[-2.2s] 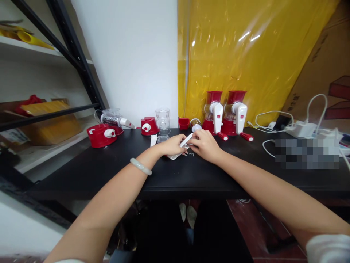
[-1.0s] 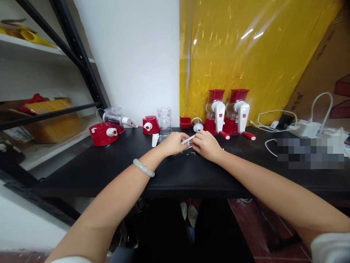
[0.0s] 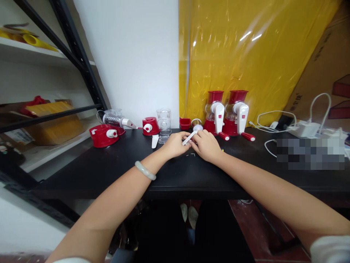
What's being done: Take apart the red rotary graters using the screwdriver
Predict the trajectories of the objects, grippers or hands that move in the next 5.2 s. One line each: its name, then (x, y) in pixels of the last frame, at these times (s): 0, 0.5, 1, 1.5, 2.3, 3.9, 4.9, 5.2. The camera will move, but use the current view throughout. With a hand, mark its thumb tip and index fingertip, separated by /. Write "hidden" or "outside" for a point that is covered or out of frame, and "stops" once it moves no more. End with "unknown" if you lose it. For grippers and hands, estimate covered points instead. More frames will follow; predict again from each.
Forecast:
white crank handle with red grip: (187, 140) (186, 138) (188, 139) (188, 142) (188, 144) hidden (140, 144) (140, 144)
left hand: (190, 146)/(193, 136) (188, 145)/(191, 129) (189, 146)/(195, 134) (189, 149)/(196, 137) (192, 153)/(196, 137) unknown
right hand: (190, 142)/(193, 141) (196, 136)/(197, 137) (195, 138)/(196, 124) (194, 141)/(196, 134) (194, 144)/(193, 136) (196, 137)/(197, 126) stops

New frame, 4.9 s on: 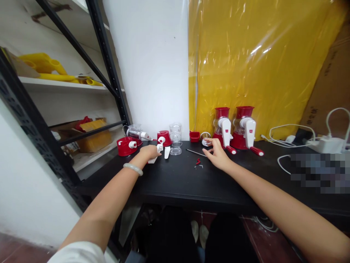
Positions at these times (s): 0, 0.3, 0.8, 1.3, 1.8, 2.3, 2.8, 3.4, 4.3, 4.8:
white crank handle with red grip: (226, 133) (226, 133) (226, 133) (226, 133) (226, 133) (225, 132) (223, 119) (220, 144) (199, 142) (197, 144)
black and yellow screwdriver: (200, 154) (200, 154) (200, 154) (200, 154) (214, 155) (208, 149) (208, 146) (207, 146) hidden hidden
red grater suction base: (218, 138) (218, 138) (218, 138) (218, 138) (218, 138) (218, 137) (218, 127) (229, 156) (219, 157) (216, 158)
clear plastic grater housing: (218, 123) (218, 123) (218, 123) (218, 123) (218, 123) (221, 121) (226, 105) (231, 128) (224, 131) (224, 133)
red food pusher: (222, 113) (222, 113) (222, 113) (222, 113) (222, 110) (224, 109) (230, 90) (232, 110) (222, 116) (225, 118)
left hand: (162, 155)/(155, 152) (161, 154)/(154, 153) (169, 150)/(164, 145) (196, 159)/(198, 155) (214, 158)/(219, 154) (210, 152)/(212, 150) (209, 148)/(211, 147) (207, 139)/(207, 141) (214, 140)/(209, 132) (209, 143)/(210, 134)
right hand: (204, 150)/(204, 141) (203, 150)/(203, 141) (220, 124)/(222, 117) (217, 118)/(220, 105) (216, 114)/(221, 104) (218, 113)/(223, 104) (223, 95)/(229, 86) (222, 114)/(233, 110) (214, 112)/(228, 109) (217, 121)/(219, 110)

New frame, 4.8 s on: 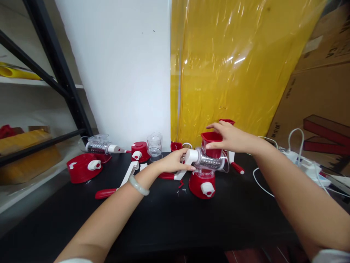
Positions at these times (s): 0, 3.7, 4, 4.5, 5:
white crank handle with red grip: (182, 171) (185, 170) (187, 164) stops
red food pusher: (212, 141) (176, 149) stops
left hand: (196, 170)/(196, 156) (190, 148)/(189, 142) (197, 160)/(192, 155) stops

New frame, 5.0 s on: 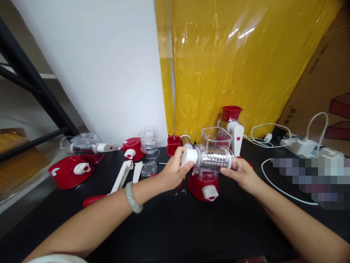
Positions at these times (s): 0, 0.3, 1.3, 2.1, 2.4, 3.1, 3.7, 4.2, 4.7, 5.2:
white crank handle with red grip: (184, 162) (184, 162) (153, 198) (143, 204) (144, 203) stops
metal grater drum: (215, 159) (216, 160) (228, 159) (200, 143) (197, 143) stops
left hand: (193, 162)/(190, 156) (194, 163)/(191, 153) (166, 175)/(163, 182) (155, 173)/(157, 185) (158, 176)/(160, 182) (158, 177)/(161, 179) (165, 189)/(162, 187) (177, 189)/(172, 169) (211, 212)/(194, 169) (205, 203)/(197, 175)
right hand: (219, 170)/(210, 162) (220, 171)/(211, 163) (242, 153)/(232, 157) (190, 138)/(200, 137) (190, 136)/(196, 137) (196, 143)/(196, 140) (233, 109)/(232, 109) (220, 131)/(209, 122) (212, 140)/(209, 125) (213, 142)/(209, 127)

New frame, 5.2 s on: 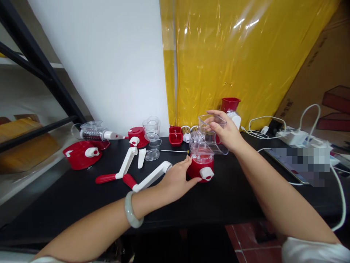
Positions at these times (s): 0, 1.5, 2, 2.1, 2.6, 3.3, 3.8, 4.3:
red grater suction base: (201, 169) (198, 157) (112, 128) (111, 127) (128, 124) (133, 126) stops
clear plastic grater housing: (207, 140) (230, 128) (221, 159) (221, 160) (215, 156) (212, 153) (213, 153) (211, 133)
left hand: (201, 179)/(195, 158) (198, 161)/(193, 137) (106, 128)/(105, 113) (107, 127)/(109, 113) (123, 123)/(129, 113) (130, 119)/(133, 117) (129, 117)/(132, 115) (118, 112)/(111, 100)
right hand: (209, 124)/(207, 114) (244, 102)/(242, 98) (224, 145)/(221, 131) (224, 146)/(221, 132) (227, 148)/(222, 133) (228, 149)/(224, 133) (225, 154)/(224, 134) (221, 127)/(226, 113)

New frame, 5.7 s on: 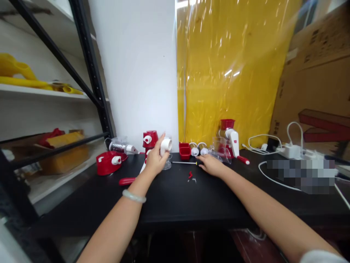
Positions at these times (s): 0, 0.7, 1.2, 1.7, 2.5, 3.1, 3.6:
white crank handle with red grip: (161, 151) (163, 160) (165, 162) (164, 163) stops
black and yellow screwdriver: (197, 164) (208, 145) (206, 148) (205, 149) (203, 149) (204, 151) (201, 151)
left hand: (168, 150)/(164, 134) (170, 151)/(167, 139) (173, 154)/(171, 143) (173, 155)/(171, 143) (171, 155)/(169, 144) stops
right hand: (200, 164)/(196, 157) (217, 149)/(215, 145) (217, 150)/(213, 147) (216, 151)/(212, 148) (212, 151)/(210, 147) (219, 140)/(217, 141) (215, 144)/(216, 147)

